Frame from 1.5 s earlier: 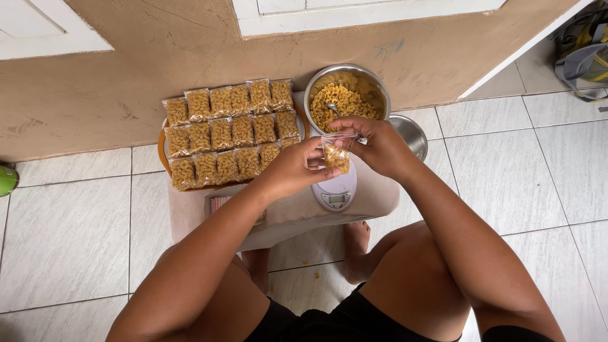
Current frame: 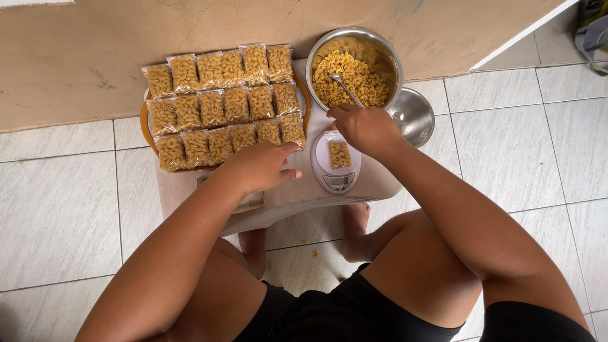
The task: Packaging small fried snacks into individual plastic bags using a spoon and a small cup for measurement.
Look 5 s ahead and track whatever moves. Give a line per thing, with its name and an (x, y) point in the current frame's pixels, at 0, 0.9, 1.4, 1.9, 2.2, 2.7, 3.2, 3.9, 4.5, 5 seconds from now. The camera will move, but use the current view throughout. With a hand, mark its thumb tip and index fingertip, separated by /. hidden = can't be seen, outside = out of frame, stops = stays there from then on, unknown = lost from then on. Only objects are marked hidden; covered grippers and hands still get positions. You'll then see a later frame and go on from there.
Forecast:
small zip bag filled with snacks: (339, 154) (339, 154) (343, 160) (307, 148) (303, 136) (304, 144) (310, 145) (311, 155) (312, 154) (308, 144)
left hand: (294, 172)/(294, 147) (294, 171)/(295, 147) (297, 171)/(296, 147) (305, 160)/(310, 129) (292, 156)/(303, 123) (288, 133)/(299, 119) (291, 134)/(302, 125) (303, 141)/(311, 137) (302, 142)/(309, 134) (310, 159)/(304, 123)
right hand: (339, 123)/(335, 119) (333, 134)/(328, 131) (340, 138)/(335, 138) (316, 134)/(313, 130) (327, 122)/(324, 102) (327, 119)/(321, 116) (333, 125)/(329, 126) (323, 137)/(319, 134) (318, 139)/(315, 136) (327, 125)/(320, 120)

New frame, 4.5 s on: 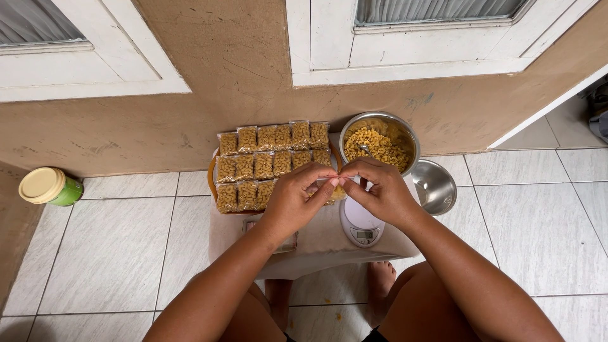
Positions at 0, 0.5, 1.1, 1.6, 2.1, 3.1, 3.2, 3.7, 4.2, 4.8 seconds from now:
small zip bag filled with snacks: (337, 190) (335, 183) (332, 168) (332, 174) (333, 176) (335, 184) (336, 184) (335, 183) stops
left hand: (331, 182)/(336, 177) (336, 195)/(333, 169) (329, 189)/(330, 174) (333, 186)/(333, 178) (333, 189)/(333, 176) (331, 186)/(331, 152) (333, 187)/(337, 162) (315, 178)/(329, 157) (317, 173)/(329, 160) (319, 170)/(326, 172)
right hand: (343, 181)/(340, 179) (350, 172)/(344, 169) (342, 189)/(343, 152) (346, 186)/(342, 155) (345, 184)/(341, 157) (352, 164)/(346, 174) (353, 162)/(348, 173) (352, 165)/(349, 173) (353, 168)/(351, 177) (356, 167)/(353, 179)

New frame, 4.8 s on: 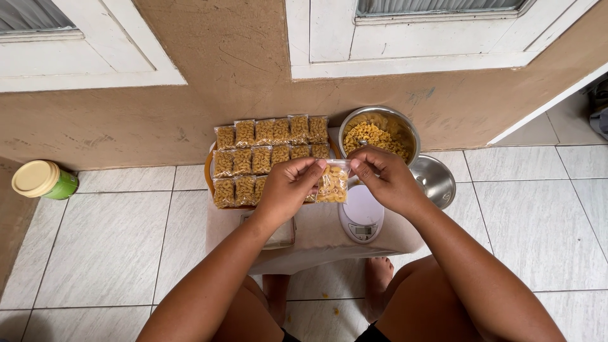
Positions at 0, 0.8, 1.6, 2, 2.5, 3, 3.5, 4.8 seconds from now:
small zip bag filled with snacks: (332, 181) (333, 180) (264, 124) (214, 137) (220, 141) stops
left hand: (319, 166)/(326, 168) (318, 162)/(323, 164) (259, 131)/(255, 107) (204, 134)/(206, 123) (215, 137)/(217, 129) (213, 141)/(215, 130) (221, 146)/(223, 133) (245, 233)/(249, 218)
right hand: (357, 163)/(353, 175) (351, 161)/(345, 164) (350, 175)/(346, 144) (354, 181)/(350, 150) (351, 180)/(348, 151) (352, 181)/(348, 151) (351, 181)/(347, 150) (369, 182)/(369, 158)

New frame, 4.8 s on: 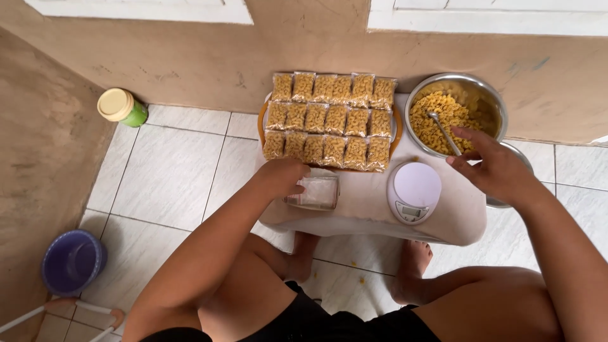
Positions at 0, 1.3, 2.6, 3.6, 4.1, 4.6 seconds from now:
empty clear zip bag: hidden (311, 188) (408, 149) (414, 162) (412, 166) (412, 179)
left hand: (297, 191)/(303, 177) (294, 178)/(303, 181) (416, 166)/(421, 128) (429, 190)/(437, 133) (424, 184)/(430, 145) (415, 201)/(423, 177)
right hand: (450, 162)/(455, 133) (452, 162)/(458, 135) (421, 174)/(420, 171) (428, 166)/(431, 169) (432, 170)/(434, 172) (439, 198)/(420, 193)

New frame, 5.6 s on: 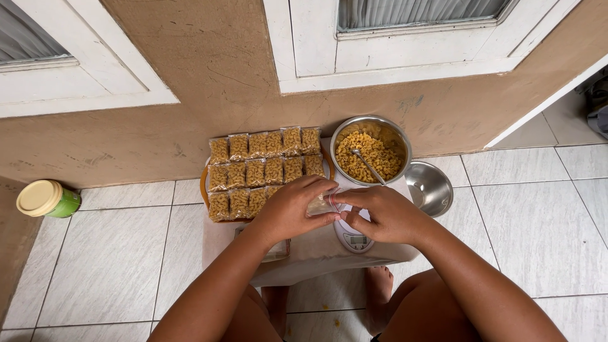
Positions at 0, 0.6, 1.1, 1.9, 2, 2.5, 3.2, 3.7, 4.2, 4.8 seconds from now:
empty clear zip bag: (325, 203) (327, 205) (332, 197) (342, 200) (342, 200) (340, 190) (310, 170) (307, 172) stops
metal spoon: (369, 166) (369, 166) (369, 166) (369, 166) (369, 166) (369, 166) (363, 165) (371, 148) (373, 145) (374, 144)
left hand: (333, 217)/(334, 187) (334, 216)/(337, 188) (323, 205)/(336, 179) (344, 211)/(351, 185) (344, 209)/(351, 183) (340, 198)/(346, 174) (314, 181)/(309, 157) (312, 184)/(309, 161) stops
right hand: (350, 210)/(330, 202) (347, 216)/(331, 205) (358, 214)/(341, 200) (362, 215)/(345, 199) (363, 213)/(346, 199) (360, 201)/(344, 189) (383, 191)/(374, 180) (385, 158)/(385, 154) (394, 144)/(390, 143) (400, 144)/(393, 143)

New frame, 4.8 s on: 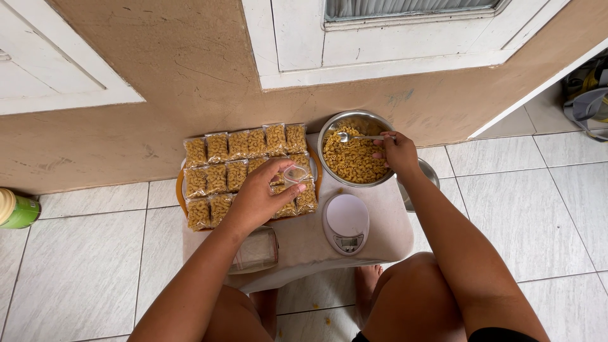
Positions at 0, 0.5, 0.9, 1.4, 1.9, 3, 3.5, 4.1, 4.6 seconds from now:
empty clear zip bag: (295, 176) (295, 176) (295, 176) (296, 177) (297, 175) (307, 172) stops
metal spoon: (363, 138) (364, 137) (364, 136) (364, 135) (371, 131) (367, 136) (375, 144) (375, 144) (371, 134)
left hand: (298, 189)/(295, 164) (298, 189)/(295, 165) (299, 189)/(295, 165) (299, 189)/(295, 166) (302, 187)/(297, 164) (316, 184)/(311, 162) stops
right hand: (389, 137)/(382, 136) (388, 137)/(381, 136) (389, 136)/(382, 135) (392, 134)/(384, 133) (404, 131)/(394, 131) (408, 132)/(393, 130) (400, 139)/(390, 141) (407, 139)/(396, 140) (411, 128)/(396, 129)

